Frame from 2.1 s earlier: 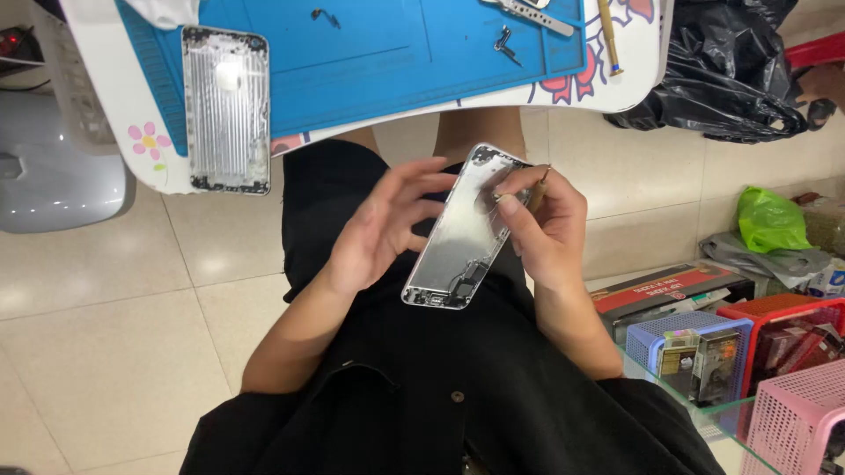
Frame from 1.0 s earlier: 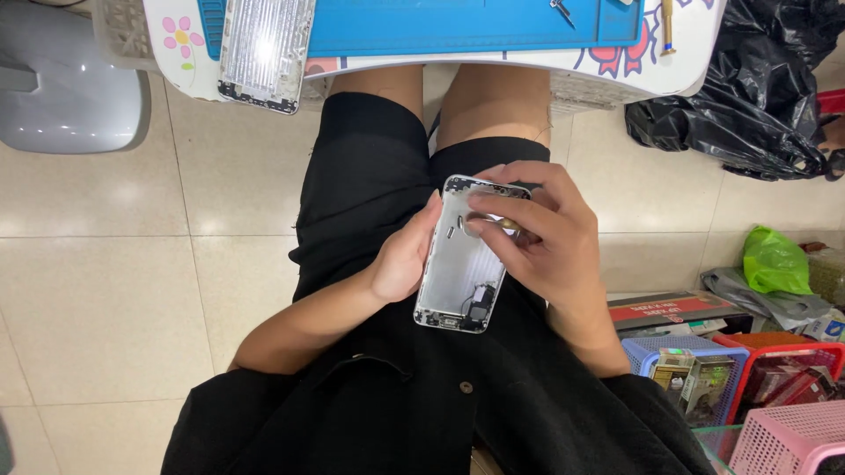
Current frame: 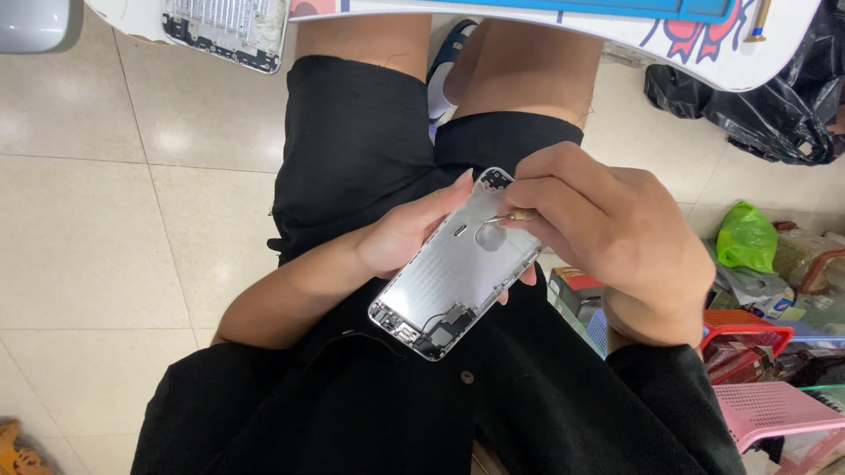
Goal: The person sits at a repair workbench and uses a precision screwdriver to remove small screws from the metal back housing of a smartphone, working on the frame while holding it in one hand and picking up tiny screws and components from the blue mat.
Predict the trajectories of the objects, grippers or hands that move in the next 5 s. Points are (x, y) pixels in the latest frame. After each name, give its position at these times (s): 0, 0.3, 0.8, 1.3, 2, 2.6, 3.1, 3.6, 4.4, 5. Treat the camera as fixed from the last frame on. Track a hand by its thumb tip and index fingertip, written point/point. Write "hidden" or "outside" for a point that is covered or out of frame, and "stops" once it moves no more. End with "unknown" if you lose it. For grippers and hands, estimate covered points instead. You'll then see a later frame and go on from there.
silver phone back housing with speaker module: (458, 264) (458, 260) (455, 258) (461, 256) (462, 256) (461, 252) (463, 254) (464, 259) (463, 252) (467, 249)
gold precision screwdriver: (522, 215) (494, 212) (488, 231) (486, 223) (494, 208) (492, 197) (485, 190) (488, 198) (496, 229) (484, 211)
small metal side button: (478, 223) (472, 211) (463, 191) (465, 189) (466, 187) (466, 180) (470, 180) hidden hidden hidden
small metal side button: (459, 230) (464, 221) (462, 223) (465, 221) (467, 225) (465, 216) (469, 216) (470, 222) (459, 209) hidden
left hand: (464, 171)/(533, 230) (470, 159)/(534, 227) (467, 165)/(521, 220) (467, 162)/(512, 213) (469, 158)/(534, 224) (463, 141)/(539, 224) (456, 141)/(537, 212) (466, 151)/(534, 217) (461, 146)/(523, 221) (468, 150)/(534, 212)
right hand: (504, 222)/(516, 200) (501, 219)/(491, 195) (491, 238)/(476, 200) (481, 245)/(464, 187) (510, 204)/(476, 170) (522, 210)/(476, 161) (521, 196)/(476, 155) (523, 211)/(477, 163) (500, 232)/(469, 194) (486, 228)/(483, 207)

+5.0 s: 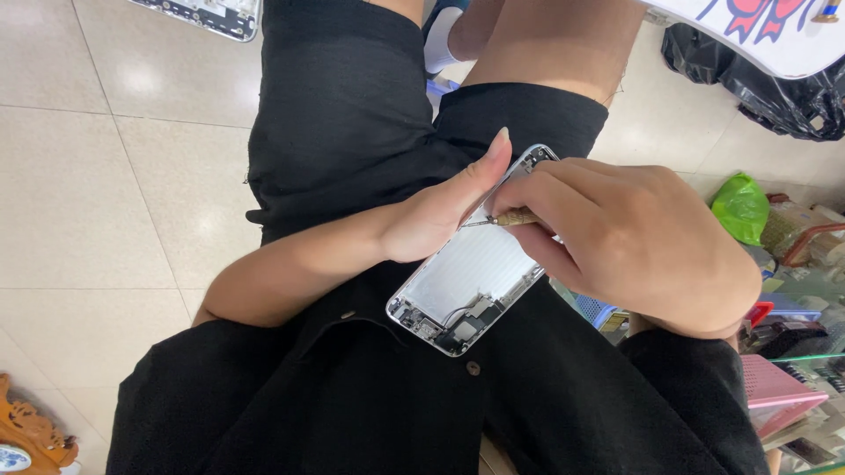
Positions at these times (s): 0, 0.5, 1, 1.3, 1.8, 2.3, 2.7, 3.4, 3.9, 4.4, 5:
silver phone back housing with speaker module: (485, 251) (485, 248) (486, 241) (484, 238) (484, 241) (485, 244) (485, 258) (485, 288) (484, 290) (478, 281) (469, 274)
gold precision screwdriver: (515, 218) (520, 215) (511, 215) (520, 213) (516, 223) (526, 258) (520, 271) (557, 283) (516, 282) (517, 270) (506, 220)
small metal side button: hidden hidden hidden (493, 217) (490, 224) (487, 231) (489, 237) (491, 245) (491, 250) (492, 255) hidden
left hand: (495, 139)/(561, 213) (494, 140)/(564, 203) (493, 137)/(567, 195) (480, 133)/(557, 191) (483, 133)/(565, 190) (481, 141)/(565, 189) (491, 159)/(554, 218) (493, 174)/(546, 261) (500, 178)/(560, 264) (501, 174)/(551, 265) (493, 148)/(544, 249)
right hand: (515, 237)/(515, 214) (513, 239)/(512, 209) (509, 240)/(515, 203) (500, 233)/(507, 198) (504, 233)/(508, 208) (514, 254)/(504, 231) (530, 271)/(499, 243) (549, 287)/(536, 263) (520, 281)/(510, 260) (530, 287)/(509, 241) (506, 211)/(484, 206)

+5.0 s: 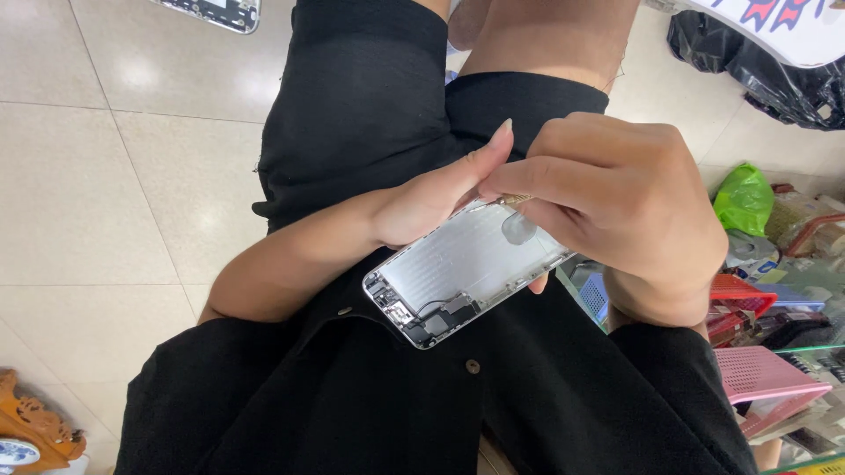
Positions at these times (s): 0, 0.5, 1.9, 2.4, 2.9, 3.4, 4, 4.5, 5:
silver phone back housing with speaker module: (475, 257) (479, 258) (485, 240) (486, 245) (508, 216) (534, 185) (522, 164) (517, 177) (501, 205)
gold precision screwdriver: (514, 199) (521, 192) (664, 158) (601, 171) (628, 149) outside outside outside (700, 266)
black L-shaped flex cable: hidden hidden hidden hidden outside outside outside outside (606, 210)
left hand: (499, 131)/(550, 232) (498, 122)/(564, 236) (491, 104)/(577, 209) (490, 124)/(551, 187) (522, 100)/(586, 182) (530, 63)/(604, 153) (510, 47)/(591, 131) (512, 48)/(590, 142) (500, 88)/(573, 147)
right hand: (513, 191)/(492, 185) (500, 205)/(493, 182) (584, 233)/(621, 117) (554, 270)/(547, 135) (616, 180)/(589, 103) outside outside outside (633, 195)/(658, 173)

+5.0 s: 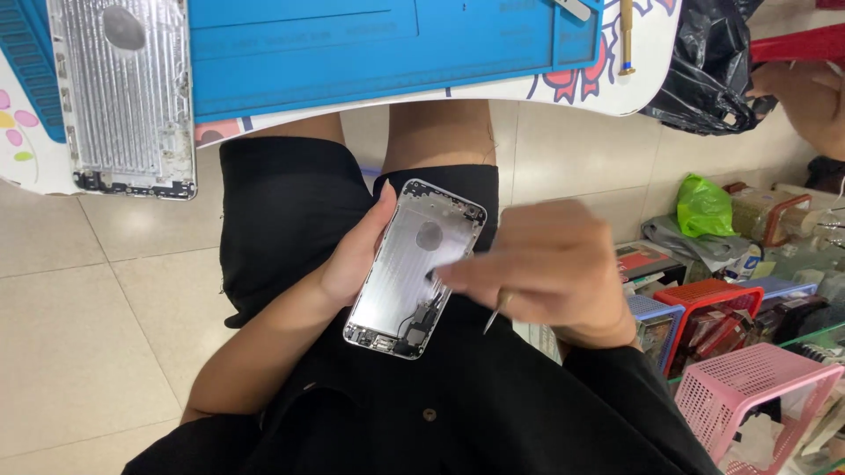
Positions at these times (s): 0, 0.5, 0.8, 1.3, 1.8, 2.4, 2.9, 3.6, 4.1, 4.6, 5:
silver phone back housing with speaker module: (415, 268) (414, 286) (418, 287) (422, 292) (424, 289) (425, 287) (425, 286) (429, 294) (434, 296) (438, 294) (460, 297)
gold precision screwdriver: (503, 298) (449, 250) (451, 250) (455, 253) (456, 247) (455, 241) (457, 235) (468, 209) (459, 199) (492, 213) (480, 217)
black L-shaped flex cable: (433, 276) (411, 246) (422, 241) (426, 247) (433, 242) (430, 240) (430, 235) (436, 240) (440, 244) (428, 239) (452, 244)
left hand: (388, 186)/(457, 212) (393, 206)/(467, 250) (401, 204)/(476, 256) (409, 212)/(478, 258) (422, 219)/(482, 256) (407, 207)/(483, 252) (411, 206)/(481, 255) (425, 223)/(484, 261) (424, 230)/(459, 271) (397, 210)/(455, 240) (428, 255)/(418, 276)
right hand: (457, 259)/(454, 247) (438, 252)/(427, 239) (451, 243)/(438, 228) (452, 253)/(441, 235) (454, 247)/(444, 233) (452, 237)/(445, 230) (451, 234)/(446, 227) (448, 246)/(428, 228) (444, 235)/(433, 214) (574, 286)/(448, 208) (538, 317)/(450, 209)

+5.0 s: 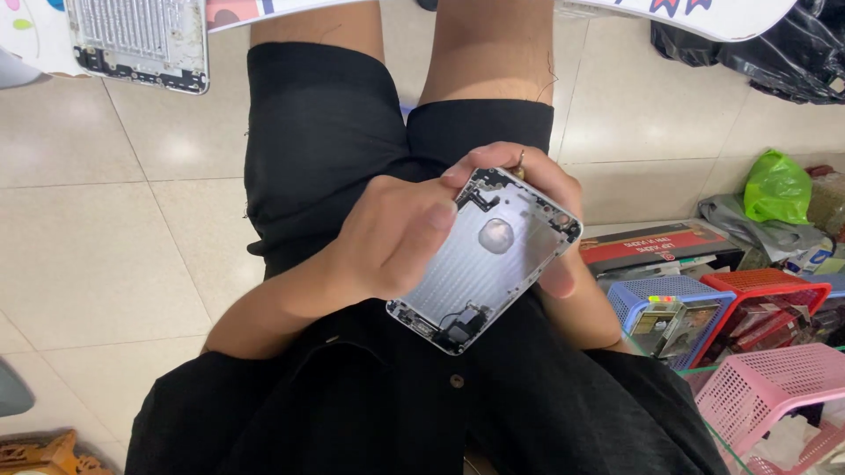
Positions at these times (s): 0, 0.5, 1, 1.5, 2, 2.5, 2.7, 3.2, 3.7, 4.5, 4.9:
silver phone back housing with speaker module: (482, 261) (471, 253) (483, 226) (479, 224) (482, 223) (479, 220) (486, 222) (484, 217) (475, 216) (465, 213) (458, 213)
gold precision screwdriver: (519, 170) (537, 166) (550, 141) (548, 146) (553, 143) (546, 143) (557, 143) (546, 143) (532, 143) (515, 141) (502, 136)
black L-shaped flex cable: (481, 199) (480, 188) (493, 157) (489, 157) (497, 154) (495, 149) (506, 151) (497, 149) (486, 150) (468, 154) (457, 154)
left hand: (450, 208)/(437, 233) (441, 216)/(439, 132) (449, 204)/(458, 170) (454, 185)/(451, 168) (456, 187)/(453, 174) (464, 167)/(463, 148) (471, 167)/(468, 156) (470, 156)/(466, 144) (464, 157)/(453, 152) (446, 159)/(436, 155) (436, 153)/(427, 151)
right hand: (573, 295)/(484, 159) (552, 302)/(492, 153) (582, 261)/(534, 127) (568, 274)/(525, 123) (556, 261)/(523, 117) (561, 267)/(516, 119) (560, 269)/(522, 125) (549, 267)/(519, 122) (529, 260)/(500, 122) (504, 249)/(481, 127) (493, 237)/(471, 125)

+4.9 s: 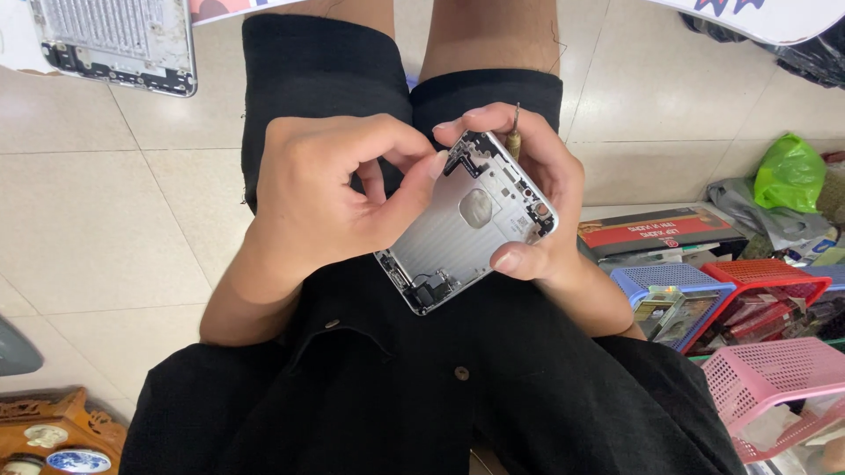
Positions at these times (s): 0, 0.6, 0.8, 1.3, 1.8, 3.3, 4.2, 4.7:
silver phone back housing with speaker module: (461, 224) (455, 223) (454, 219) (457, 220) (458, 214) (472, 233) (489, 288) (488, 298)
gold precision screwdriver: (514, 142) (509, 139) (509, 136) (513, 137) (514, 134) (543, 140) (564, 165) (546, 180)
black L-shaped flex cable: (463, 161) (461, 159) (464, 156) (469, 155) (472, 152) (493, 165) (511, 204) (504, 211)
left hand: (440, 158)/(429, 157) (449, 156)/(441, 141) (446, 147)/(445, 128) (454, 148)/(449, 134) (462, 144)/(457, 131) (484, 158)/(480, 144) (471, 221)/(501, 214) (460, 208)/(493, 196)
right hand: (497, 258)/(480, 124) (494, 254)/(472, 112) (489, 249)/(473, 109) (495, 249)/(476, 111) (489, 253)/(483, 110) (530, 269)/(512, 123) (595, 331)/(528, 148) (609, 361)/(506, 174)

